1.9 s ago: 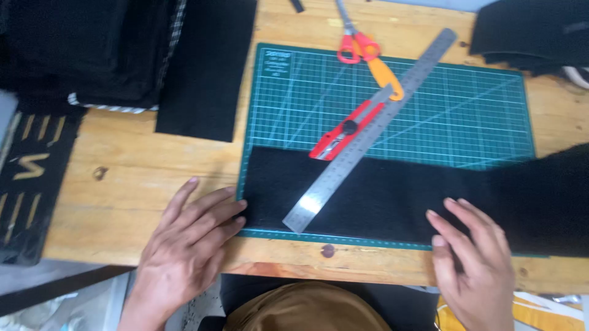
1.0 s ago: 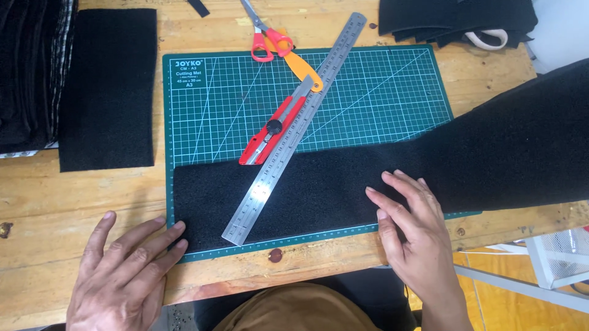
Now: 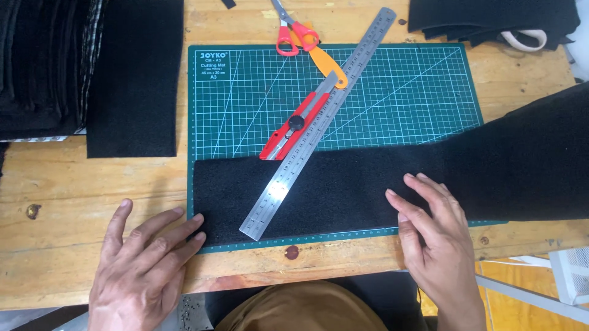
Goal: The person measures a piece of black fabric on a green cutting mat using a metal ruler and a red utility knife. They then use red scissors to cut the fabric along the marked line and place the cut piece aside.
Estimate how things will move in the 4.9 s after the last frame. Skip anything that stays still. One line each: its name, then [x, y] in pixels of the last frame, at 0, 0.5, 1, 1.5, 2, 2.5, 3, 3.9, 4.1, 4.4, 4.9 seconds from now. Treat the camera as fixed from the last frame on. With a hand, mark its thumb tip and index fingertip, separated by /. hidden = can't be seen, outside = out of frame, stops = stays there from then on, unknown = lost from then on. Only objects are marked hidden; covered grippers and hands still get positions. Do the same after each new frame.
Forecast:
left hand: [183, 252]/[203, 239] [184, 253]/[202, 238] [186, 253]/[203, 237] [198, 240]/[206, 228] [199, 228]/[212, 204] [178, 219]/[204, 198] [199, 228]/[204, 199] stops
right hand: [405, 215]/[386, 196] [392, 222]/[383, 196] [393, 222]/[376, 200] [390, 222]/[377, 199] [393, 221]/[378, 202] [394, 218]/[379, 201] [393, 216]/[381, 198] [394, 216]/[379, 199] [393, 217]/[378, 200] [391, 219]/[376, 201] [395, 218]/[372, 199]

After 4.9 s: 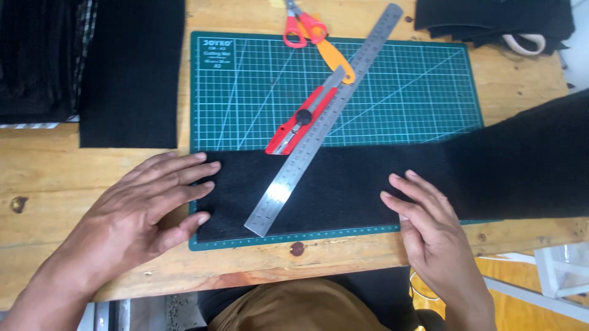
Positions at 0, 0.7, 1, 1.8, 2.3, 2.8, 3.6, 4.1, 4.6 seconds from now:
left hand: [206, 222]/[213, 192] [208, 224]/[208, 191] [204, 224]/[206, 194] [201, 224]/[207, 194] [207, 234]/[207, 191] [206, 235]/[211, 191] [211, 233]/[212, 191] [212, 230]/[208, 186] [208, 227]/[208, 186]

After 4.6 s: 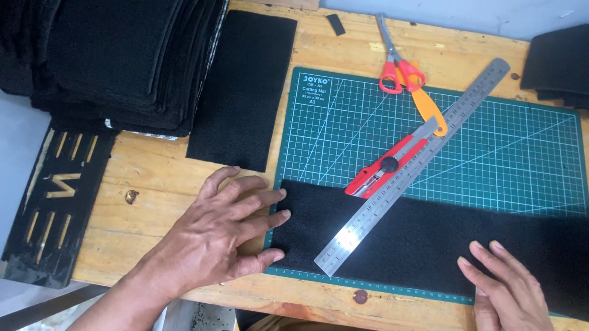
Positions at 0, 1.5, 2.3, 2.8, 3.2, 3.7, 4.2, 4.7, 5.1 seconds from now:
metal ruler: [414, 165] [414, 165] [414, 171] [415, 173] [419, 178] [454, 193] [460, 198] [453, 192] [450, 188]
left hand: [284, 259]/[288, 217] [301, 282]/[303, 218] [359, 306]/[356, 249] [353, 288]/[367, 240] [368, 295]/[372, 230] outside/[462, 295] [423, 285]/[457, 263] [437, 269]/[457, 241] [445, 267]/[454, 234]
right hand: [484, 281]/[462, 263] [474, 294]/[443, 254] [473, 292]/[445, 254] [468, 293]/[445, 255] [470, 292]/[445, 255] [466, 290]/[448, 258] [474, 294]/[450, 260] [471, 294]/[450, 260] [473, 302]/[457, 264]

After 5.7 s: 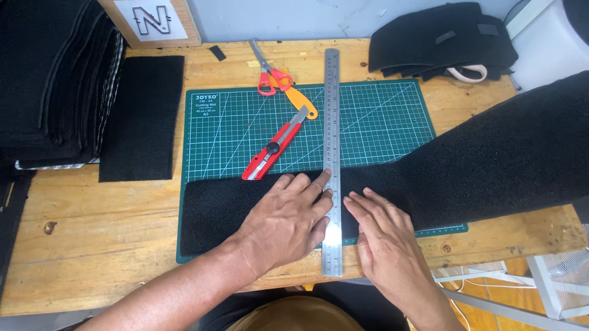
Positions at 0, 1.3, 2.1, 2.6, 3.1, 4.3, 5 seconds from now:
left hand: [327, 221]/[328, 196] [341, 233]/[337, 184] [344, 233]/[340, 181] [342, 234]/[340, 181] [343, 234]/[340, 180] [341, 239]/[338, 181] [339, 245]/[338, 181]

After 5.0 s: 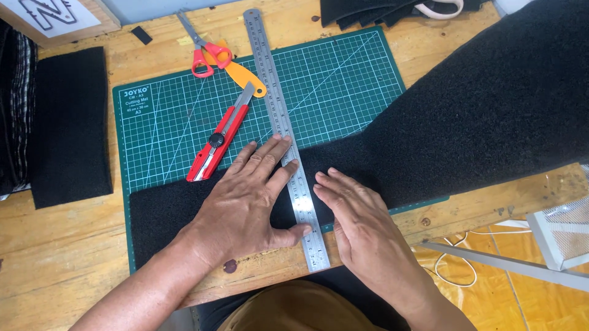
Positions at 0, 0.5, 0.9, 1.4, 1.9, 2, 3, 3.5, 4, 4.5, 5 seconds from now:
metal ruler: [284, 140] [284, 140] [283, 142] [278, 113] [275, 131] [273, 127] [282, 141] stops
red utility knife: [218, 137] [218, 137] [218, 137] [218, 137] [222, 154] [222, 149] [318, 179] [312, 179] stops
left hand: [307, 235]/[297, 164] [308, 235]/[297, 164] [309, 234]/[298, 161] [304, 230]/[288, 192] [303, 236]/[288, 184] [303, 237]/[286, 182] [311, 233]/[294, 153] stops
right hand: [338, 220]/[314, 189] [337, 221]/[313, 189] [320, 205]/[307, 172] [182, 144]/[216, 100] [203, 133]/[227, 85] [199, 133]/[225, 83] [313, 219]/[318, 166] [308, 213]/[313, 165] [305, 211]/[310, 162] [307, 214]/[308, 164] [307, 221]/[309, 170]

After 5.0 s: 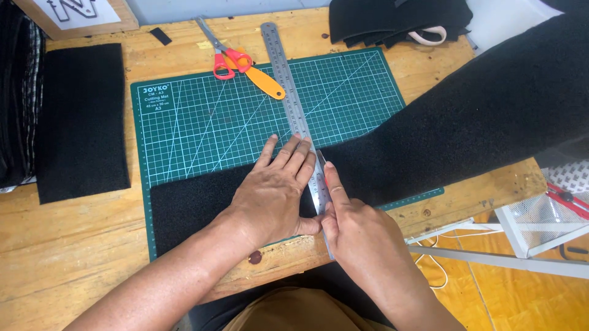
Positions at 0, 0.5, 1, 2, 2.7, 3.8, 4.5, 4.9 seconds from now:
red utility knife: [326, 175] [335, 200] [346, 230] [342, 194] [326, 179] [354, 174] [335, 193] [331, 189]
right hand: [328, 213]/[329, 166] [337, 241]/[337, 192] [349, 286]/[350, 228] [343, 226]/[346, 176] [329, 205]/[327, 162] [351, 207]/[360, 163] [339, 225]/[340, 180] [333, 219]/[334, 173]

